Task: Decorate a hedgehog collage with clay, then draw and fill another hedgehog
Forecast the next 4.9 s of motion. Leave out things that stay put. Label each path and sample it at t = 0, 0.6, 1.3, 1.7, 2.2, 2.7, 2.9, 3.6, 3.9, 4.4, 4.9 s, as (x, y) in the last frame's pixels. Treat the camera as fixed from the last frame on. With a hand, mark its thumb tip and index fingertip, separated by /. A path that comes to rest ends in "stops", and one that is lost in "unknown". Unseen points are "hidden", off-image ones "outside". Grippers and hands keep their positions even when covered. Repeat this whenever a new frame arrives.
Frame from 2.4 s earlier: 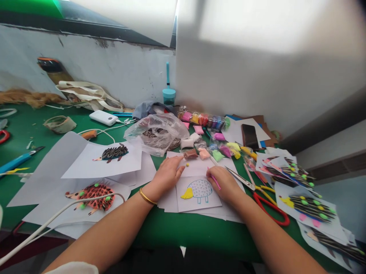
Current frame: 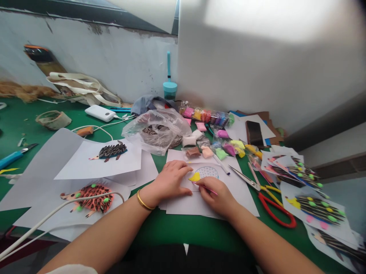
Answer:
hedgehog drawing card with yellow head: (204, 175) (204, 176) (205, 178) (208, 177) (212, 183) (209, 192) stops
pink sculpting tool: (206, 189) (207, 189) (230, 178) (237, 174) (240, 170) (252, 173) (254, 176) (265, 194) stops
black clay packet: hidden hidden hidden hidden hidden hidden (217, 141) (211, 127) (212, 147) (208, 168) (208, 168)
left hand: (190, 195)/(194, 171) (190, 195)/(194, 171) (190, 189)/(192, 169) (189, 185)/(193, 176) (191, 190)/(194, 178) (190, 170)/(193, 162) (191, 166)/(193, 159) (189, 156)/(192, 149) (194, 160)/(195, 152) (202, 167)/(198, 169) (198, 166)/(196, 166)
right hand: (202, 187)/(195, 185) (202, 187)/(195, 185) (218, 171)/(213, 168) (222, 168)/(217, 162) (233, 172)/(219, 166) (225, 165)/(218, 160) (218, 154)/(213, 149) (209, 131)/(209, 126) (213, 149)/(211, 143) (204, 171)/(204, 160) (205, 170)/(201, 163)

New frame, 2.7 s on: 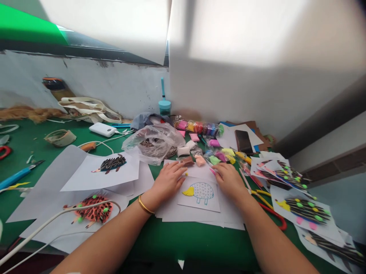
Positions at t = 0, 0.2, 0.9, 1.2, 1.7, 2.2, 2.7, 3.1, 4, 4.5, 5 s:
pink sculpting tool: (213, 172) (215, 175) (224, 189) stops
black clay packet: hidden (209, 150) (202, 138) (201, 156) (199, 175) (198, 174) (196, 177) (203, 170) (199, 167) (197, 163) (197, 163)
left hand: (184, 178)/(188, 171) (186, 175)/(188, 168) (182, 165)/(185, 158) (187, 169)/(187, 161) (194, 175)/(191, 177) (190, 174)/(189, 174) (191, 173)/(191, 175) (184, 165)/(184, 171) (183, 165)/(182, 170) (190, 170)/(186, 171) (192, 174)/(190, 175)
right hand: (217, 172)/(211, 168) (211, 162)/(205, 158) (201, 141)/(201, 137) (203, 157)/(201, 152) (196, 179)/(195, 168) (197, 178)/(193, 171) (194, 179)/(190, 174) (202, 170)/(200, 166) (202, 169)/(198, 160) (201, 172)/(195, 163) (197, 177)/(189, 171)

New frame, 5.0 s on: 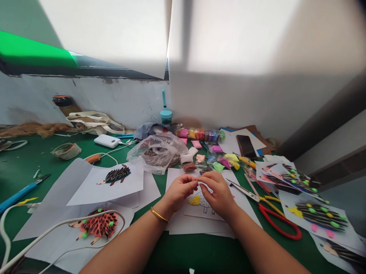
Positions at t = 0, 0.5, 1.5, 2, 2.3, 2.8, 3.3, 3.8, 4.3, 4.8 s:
left hand: (198, 182)/(196, 183) (198, 182)/(197, 183) (198, 181)/(199, 183) (198, 180)/(195, 181) (197, 180)/(198, 184) (194, 177)/(192, 186) (194, 181)/(195, 183) (192, 187)/(194, 187) (187, 183)/(187, 183) (192, 185)/(191, 186)
right hand: (203, 184)/(195, 179) (204, 185)/(194, 178) (201, 185)/(195, 178) (203, 184)/(196, 173) (202, 184)/(195, 176) (203, 184)/(196, 176) (214, 182)/(209, 180) (214, 181)/(207, 176) (217, 186)/(214, 187) (213, 179)/(209, 178)

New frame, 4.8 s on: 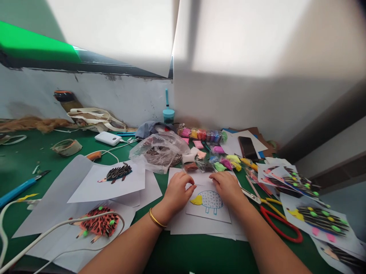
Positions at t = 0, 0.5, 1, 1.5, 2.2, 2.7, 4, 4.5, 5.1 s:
hedgehog drawing card with yellow head: (208, 203) (208, 203) (208, 203) (210, 197) (204, 196) stops
pink sculpting tool: hidden (218, 180) (219, 178) hidden hidden (225, 191) stops
left hand: (194, 185)/(193, 186) (195, 194)/(197, 193) (196, 194)/(196, 194) (192, 188)/(195, 189) (196, 185)/(193, 189) (200, 186)/(200, 191) (195, 208)/(192, 189) stops
right hand: (215, 180)/(210, 179) (223, 187)/(215, 183) (223, 191)/(221, 191) (220, 182)/(220, 185) (212, 183)/(209, 181) (201, 189)/(198, 187) (198, 193)/(195, 193) (202, 193)/(196, 192) (201, 195)/(195, 195)

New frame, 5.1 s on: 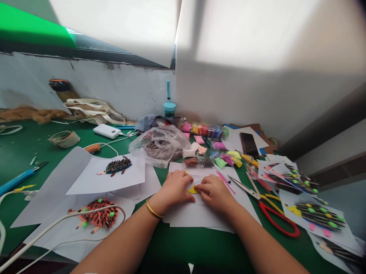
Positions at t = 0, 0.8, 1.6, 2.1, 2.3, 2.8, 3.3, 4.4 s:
left hand: (194, 202)/(192, 183) (185, 175)/(188, 171) (185, 168)/(185, 169) (187, 171)/(186, 171) (185, 171)/(187, 167) (185, 168)/(186, 168) (188, 169)/(185, 171) (187, 171)/(189, 168)
right hand: (201, 190)/(194, 189) (209, 178)/(203, 177) (218, 175)/(212, 173) (216, 174)/(212, 173) (216, 174)/(212, 173) (216, 174)/(212, 173) (216, 174)/(212, 173) (215, 172)/(212, 167)

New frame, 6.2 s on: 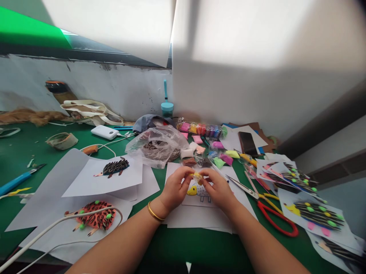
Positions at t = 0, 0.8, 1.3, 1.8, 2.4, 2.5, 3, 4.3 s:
left hand: (190, 177)/(194, 173) (188, 175)/(191, 172) (195, 177)/(194, 178) (197, 180)/(192, 182) (192, 179)/(193, 178) (191, 179)/(195, 178) (192, 179)/(197, 180) (189, 171)/(188, 169)
right hand: (201, 178)/(198, 176) (203, 178)/(199, 175) (204, 179)/(202, 175) (206, 180)/(201, 177) (200, 181)/(197, 169) (200, 181)/(196, 169) (199, 180)/(195, 169) (204, 176)/(199, 173)

